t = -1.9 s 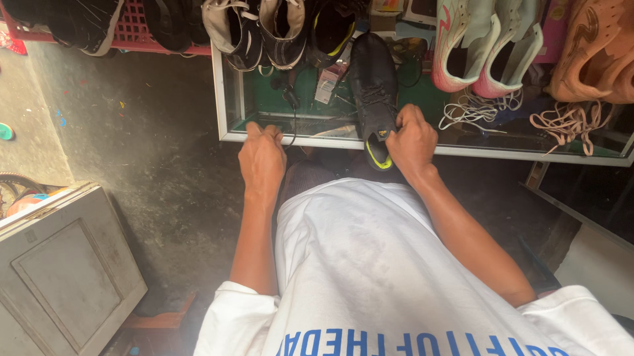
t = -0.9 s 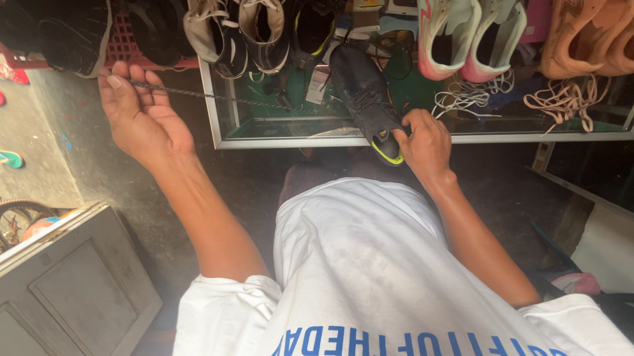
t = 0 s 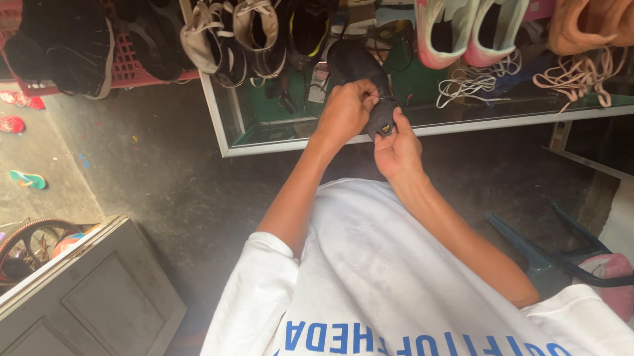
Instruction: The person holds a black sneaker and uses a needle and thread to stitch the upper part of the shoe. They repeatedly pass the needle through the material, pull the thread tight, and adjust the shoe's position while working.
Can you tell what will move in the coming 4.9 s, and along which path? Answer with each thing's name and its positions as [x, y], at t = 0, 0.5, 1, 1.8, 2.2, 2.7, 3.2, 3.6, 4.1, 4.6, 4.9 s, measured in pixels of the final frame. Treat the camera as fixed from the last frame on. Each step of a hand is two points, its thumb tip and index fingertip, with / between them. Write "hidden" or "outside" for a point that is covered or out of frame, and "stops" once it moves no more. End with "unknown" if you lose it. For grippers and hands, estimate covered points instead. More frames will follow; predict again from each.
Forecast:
black sneaker with yellow accents: [365, 83] [370, 89] [382, 97] [379, 104] [375, 100] [371, 97] [372, 100] [373, 102] stops
black shoelace: [377, 99] [374, 108] [380, 112] [379, 118] [379, 118] [379, 112] [378, 113] stops
left hand: [373, 98]/[374, 93] [374, 110]/[372, 109] [377, 114]/[376, 113] [380, 116]/[375, 119] [377, 116]/[375, 117] [374, 114]/[373, 112] [368, 116]/[368, 114] [372, 115]/[371, 115] stops
right hand: [398, 111]/[393, 106] [392, 117]/[388, 114] [401, 117]/[393, 124] [404, 117]/[395, 125] [398, 117]/[393, 123] [396, 112]/[388, 115] [394, 113]/[386, 115] [391, 115]/[387, 118] [390, 114]/[389, 120] [396, 119]/[392, 122] [391, 120]/[387, 125]

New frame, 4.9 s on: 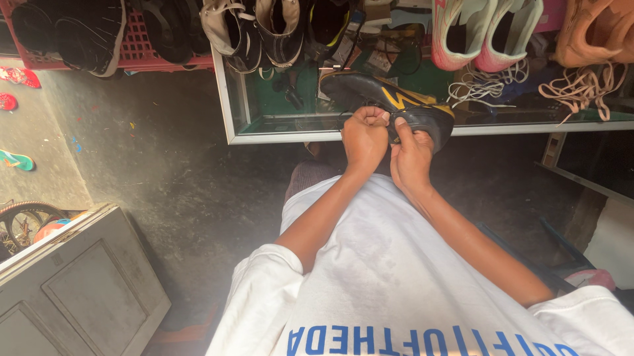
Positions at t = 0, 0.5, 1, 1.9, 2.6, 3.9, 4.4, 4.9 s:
black sneaker with yellow accents: [389, 102] [390, 104] [387, 100] [381, 96] [380, 94] [360, 96] [363, 95] [384, 88]
black shoelace: [389, 117] [387, 120] [386, 115] [384, 112] [383, 112] [378, 107] [390, 108] [404, 123]
left hand: [385, 113]/[383, 117] [385, 117]/[385, 116] [385, 114]/[383, 114] [384, 112]/[383, 110] [383, 115]/[381, 107] [385, 129]/[372, 105] [380, 134]/[372, 99] [361, 123]/[349, 87]
right hand: [402, 120]/[397, 125] [396, 119]/[394, 124] [403, 115]/[399, 123] [400, 114]/[395, 114] [394, 107]/[390, 110] [386, 112]/[387, 105] [396, 115]/[401, 111] [422, 136]/[418, 139]

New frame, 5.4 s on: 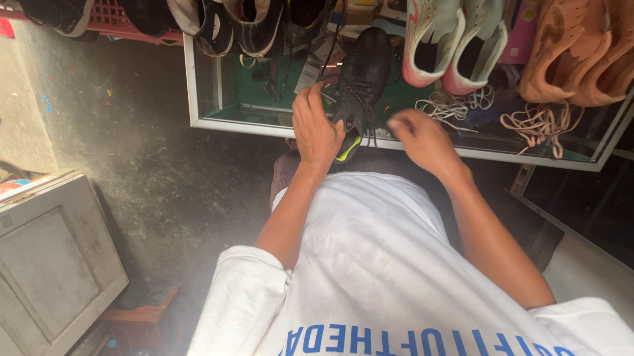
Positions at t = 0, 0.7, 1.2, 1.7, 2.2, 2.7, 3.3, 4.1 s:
black shoelace: [372, 125] [386, 146] [365, 127] [368, 122] [391, 144] [364, 102] [366, 91] [349, 106]
left hand: [342, 122]/[319, 80] [327, 115]/[321, 97] [335, 119]/[327, 100] [333, 118]/[329, 98] [331, 116]/[327, 98] [334, 121]/[333, 94] [328, 92]/[332, 92] [327, 120]/[329, 125]
right hand: [396, 126]/[397, 123] [406, 178]/[414, 180] [364, 126]/[369, 122] [377, 120]/[381, 120] [421, 138]/[408, 141] [387, 110]/[384, 98] [404, 97]/[406, 92] [367, 95]/[362, 87]

